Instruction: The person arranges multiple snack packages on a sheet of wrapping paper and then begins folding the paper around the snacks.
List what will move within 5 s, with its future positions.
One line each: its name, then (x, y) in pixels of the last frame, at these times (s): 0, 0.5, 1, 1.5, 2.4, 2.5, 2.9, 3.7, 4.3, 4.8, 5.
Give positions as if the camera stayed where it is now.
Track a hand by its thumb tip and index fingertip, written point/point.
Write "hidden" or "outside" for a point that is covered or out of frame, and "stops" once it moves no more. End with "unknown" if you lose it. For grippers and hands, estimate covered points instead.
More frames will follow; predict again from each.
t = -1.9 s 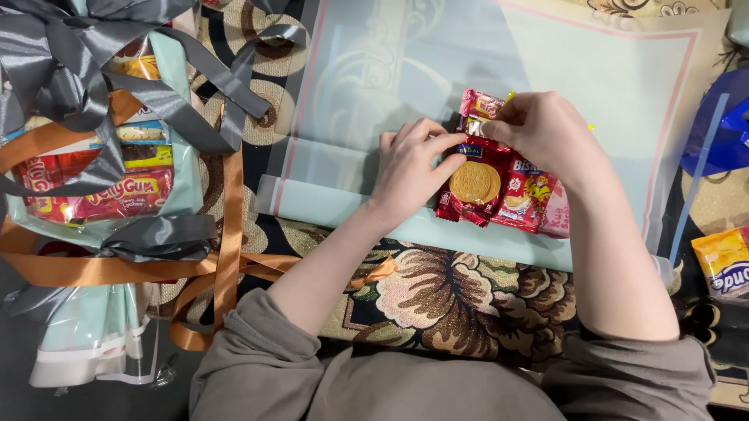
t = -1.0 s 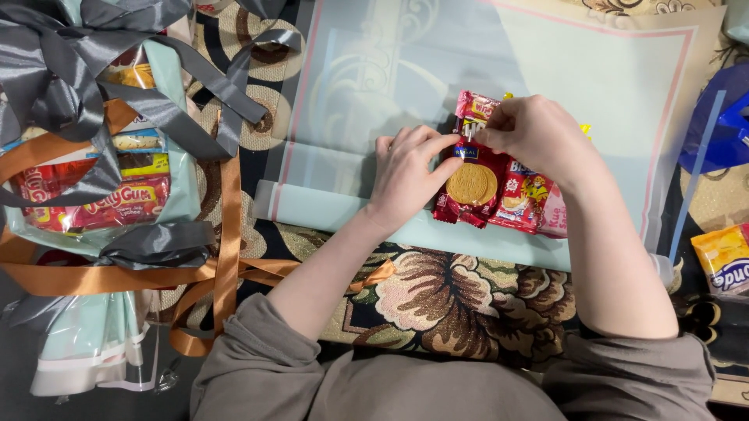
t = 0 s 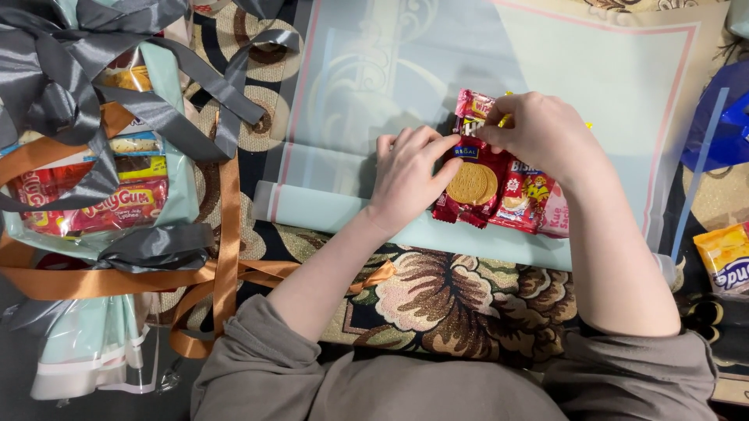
bunch of colorful snack packages: (503, 173) (503, 171) (504, 170) (504, 164) (507, 160) (507, 161) (509, 162) (520, 165) stops
left hand: (461, 160)/(459, 142) (459, 159)/(460, 137) (458, 160)/(452, 138) (456, 157)/(456, 135) (461, 161)/(456, 134) (460, 161)/(455, 133) (461, 160)/(456, 134) (431, 254)/(440, 230) (437, 224)/(445, 224) (449, 218)/(463, 202) (478, 226)/(502, 198)
right hand: (488, 139)/(490, 135) (493, 123)/(496, 121) (472, 127)/(453, 119) (531, 142)/(500, 142) (531, 113)/(518, 96) (524, 106)/(518, 91) (504, 94)/(498, 103) (521, 262)/(532, 246) (535, 250)/(539, 244) (537, 239)/(543, 226) (538, 234)/(542, 224)

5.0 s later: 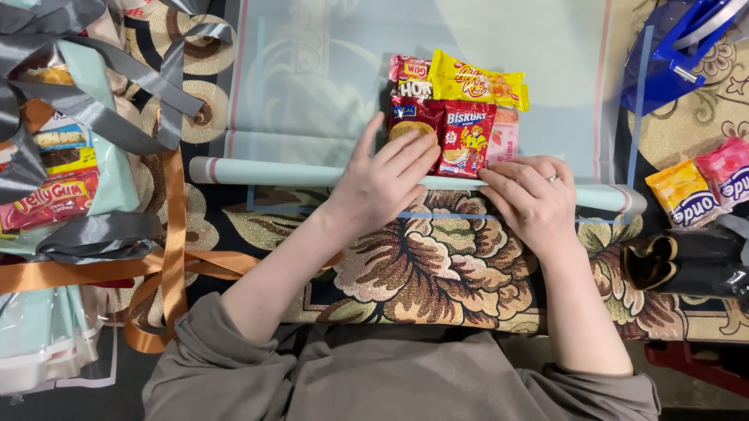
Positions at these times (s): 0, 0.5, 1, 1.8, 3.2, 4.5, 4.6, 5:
left hand: (427, 184)/(441, 151) (446, 177)/(454, 151) (442, 177)/(456, 154) (434, 181)/(434, 170) (381, 184)/(375, 175) (456, 178)/(457, 166) (458, 179)/(460, 166) (456, 176)/(465, 167)
right hand: (481, 182)/(483, 171) (483, 178)/(485, 167) (545, 178)/(558, 157) (459, 175)/(463, 165) (457, 178)/(465, 173) (494, 181)/(499, 169) (496, 181)/(495, 167) (660, 114)/(656, 101)

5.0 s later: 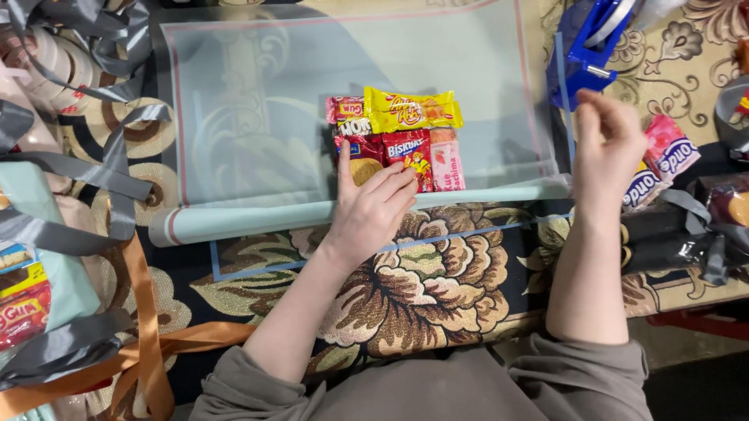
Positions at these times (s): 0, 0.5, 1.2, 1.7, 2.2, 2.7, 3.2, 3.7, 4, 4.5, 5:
piece of clear tape: hidden hidden (607, 86) (552, 107) (423, 190) (429, 187) (429, 188) (419, 200) (420, 197) (419, 195) (419, 190)
left hand: (416, 196)/(422, 186) (417, 198)/(424, 187) (418, 199)/(423, 187) (418, 197)/(421, 187) (416, 193)/(412, 189) (414, 192)/(419, 191) (411, 197)/(415, 189) (416, 203)/(402, 199) (366, 210)/(357, 200) (348, 209)/(338, 214) (388, 205)/(394, 194)
right hand: (587, 105)/(581, 93) (601, 59)/(608, 66) (596, 87)/(598, 92) (559, 109)/(562, 98) (455, 185)/(427, 189) (453, 179)/(446, 177) (439, 184)/(441, 174) (432, 204)/(428, 179) (428, 203)/(426, 184) (426, 194)/(430, 176) (425, 193)/(426, 165)

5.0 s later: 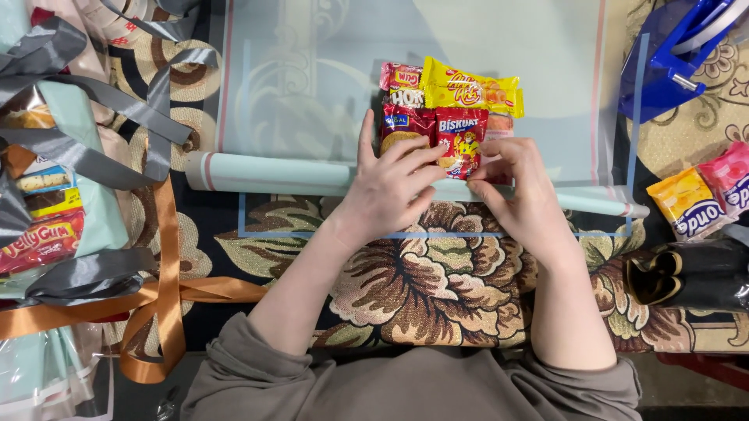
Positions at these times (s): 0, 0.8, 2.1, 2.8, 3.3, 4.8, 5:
light blue wrapping paper with pink border: (414, 87) (412, 85) (414, 88) (413, 89) (414, 89) (404, 108) (401, 106)
bunch of colorful snack packages: (449, 118) (448, 118) (450, 118) (451, 118) (451, 118) (442, 132) (441, 132)
piece of clear tape: (470, 174) (494, 160) (469, 163) (459, 176) (459, 175) hidden hidden
left hand: (434, 185)/(443, 175) (453, 177)/(439, 179) (455, 179)/(441, 179) (456, 177)/(442, 179) (455, 179)/(442, 180) (403, 184)/(408, 159) (408, 184)/(405, 159)
right hand: (475, 179)/(484, 149) (516, 186)/(501, 148) (486, 180)/(473, 160) (469, 186)/(463, 174) (470, 186)/(470, 175) (446, 183)/(452, 150) (446, 178)/(453, 145)

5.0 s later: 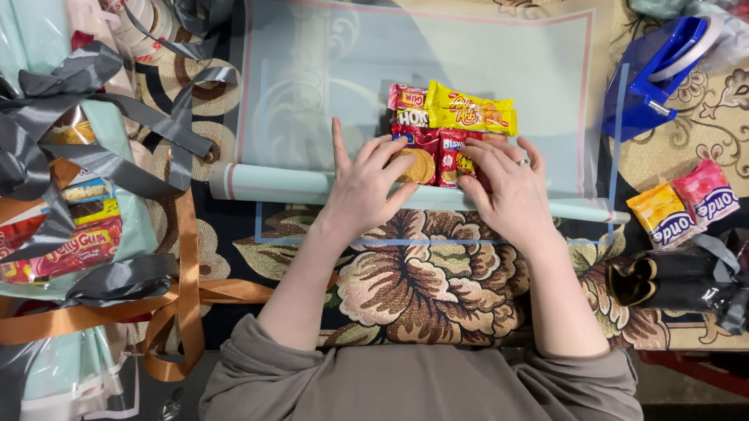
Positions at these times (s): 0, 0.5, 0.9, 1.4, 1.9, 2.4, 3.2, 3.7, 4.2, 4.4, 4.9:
piece of clear tape: hidden hidden hidden hidden hidden (645, 125) (603, 147) (497, 202) (493, 199) stops
left hand: (419, 183)/(416, 159) (450, 205)/(456, 176) (474, 201)/(477, 178) (486, 202)/(494, 179) (488, 203)/(497, 180) (489, 201)/(497, 179) (484, 195)/(498, 167) (488, 210)/(487, 189) (485, 201)/(482, 195) stops
right hand: (457, 178)/(463, 146) (488, 214)/(496, 196) (498, 212)/(503, 197) (670, 128)/(667, 116) (655, 97)/(662, 111) (639, 129)/(643, 133) (619, 154)/(604, 146) (517, 210)/(505, 201) (509, 202)/(501, 197) (505, 200)/(500, 193) (500, 201)/(502, 194)

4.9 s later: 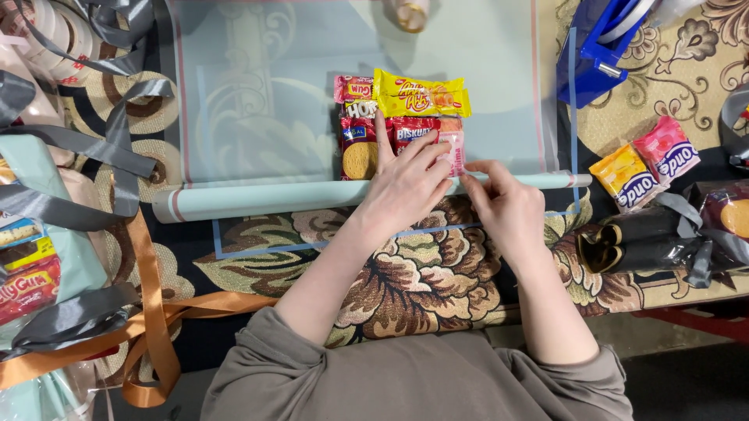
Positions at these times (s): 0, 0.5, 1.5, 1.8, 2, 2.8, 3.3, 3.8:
left hand: (452, 179)/(449, 174) (452, 179)/(449, 172) (357, 175)/(352, 176) (359, 177)/(353, 178) (359, 180)/(354, 180) (398, 197)/(395, 167) (397, 193)/(394, 174) (412, 178)/(406, 147)
right hand: (467, 177)/(469, 170) (463, 182)/(463, 172) (464, 178)/(463, 174) (460, 168)/(455, 156) (416, 163)/(417, 135) (643, 63)/(628, 53) (624, 50)/(632, 68) (595, 90)/(593, 98)

